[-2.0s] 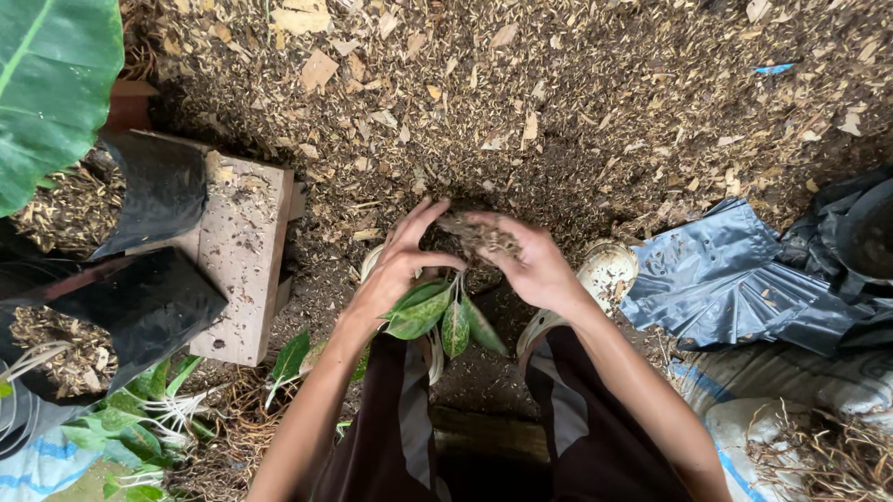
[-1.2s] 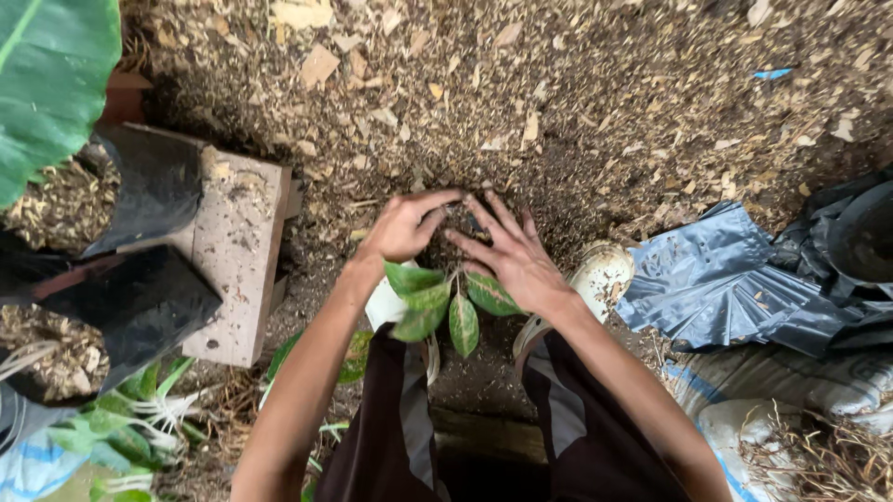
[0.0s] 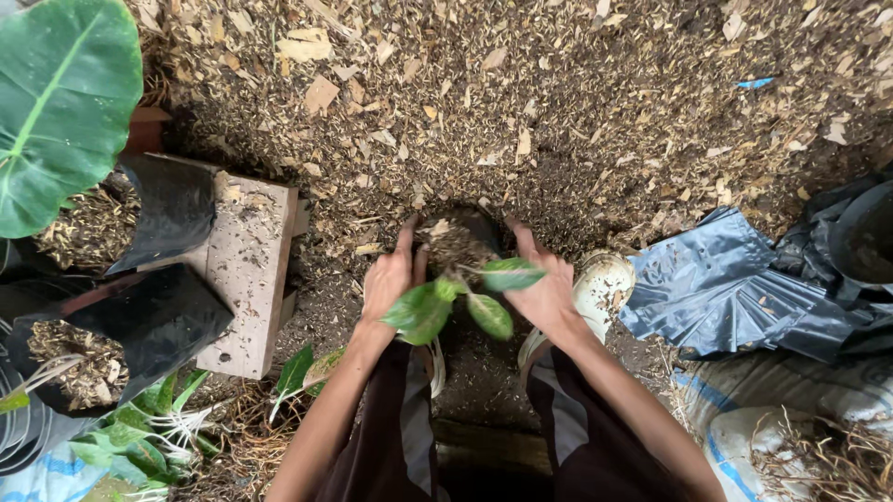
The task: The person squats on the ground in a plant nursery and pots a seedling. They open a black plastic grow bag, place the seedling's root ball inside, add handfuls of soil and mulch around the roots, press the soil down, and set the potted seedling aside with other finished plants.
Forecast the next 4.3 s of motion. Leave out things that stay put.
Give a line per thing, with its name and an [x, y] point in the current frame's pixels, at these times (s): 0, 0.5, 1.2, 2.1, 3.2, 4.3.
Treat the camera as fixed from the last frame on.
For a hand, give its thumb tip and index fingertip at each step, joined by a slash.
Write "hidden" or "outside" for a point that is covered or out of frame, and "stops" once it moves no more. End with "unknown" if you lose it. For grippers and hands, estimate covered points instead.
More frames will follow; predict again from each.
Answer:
left hand: [422, 248]/[405, 212] [406, 291]/[403, 233] [444, 248]/[439, 194] [447, 281]/[453, 272] [418, 275]/[404, 226] [445, 295]/[467, 255]
right hand: [509, 266]/[513, 219] [511, 255]/[503, 226] [493, 102]/[495, 50] [492, 272]/[488, 235] [520, 256]/[505, 239] [488, 302]/[477, 268]

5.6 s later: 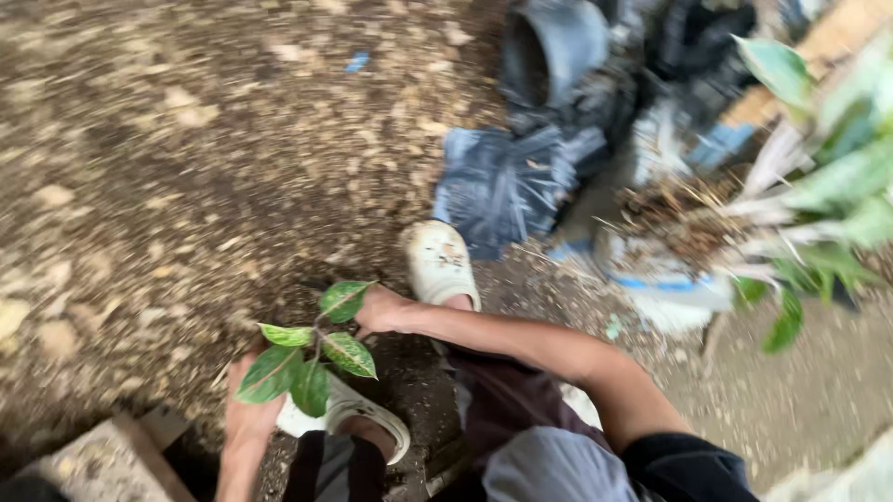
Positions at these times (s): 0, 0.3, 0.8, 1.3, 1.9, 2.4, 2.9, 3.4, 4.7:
seedling in black grow bag: [315, 342] [446, 294] [723, 398] [783, 355] [799, 352] stops
long brown wooden stick: [713, 339] [713, 339] [713, 339] [713, 339] [724, 304] [701, 319] [870, 236] outside [862, 10]
left hand: [289, 360]/[291, 352] [357, 299]/[358, 254] [414, 288]/[411, 249] unknown
right hand: [348, 349]/[319, 303] [483, 287]/[468, 249] [733, 434]/[722, 409] [779, 380]/[790, 361] [694, 334]/[718, 333] [696, 324]/[700, 322] [754, 335]/[747, 328] [892, 148]/outside [811, 93]/[831, 64]

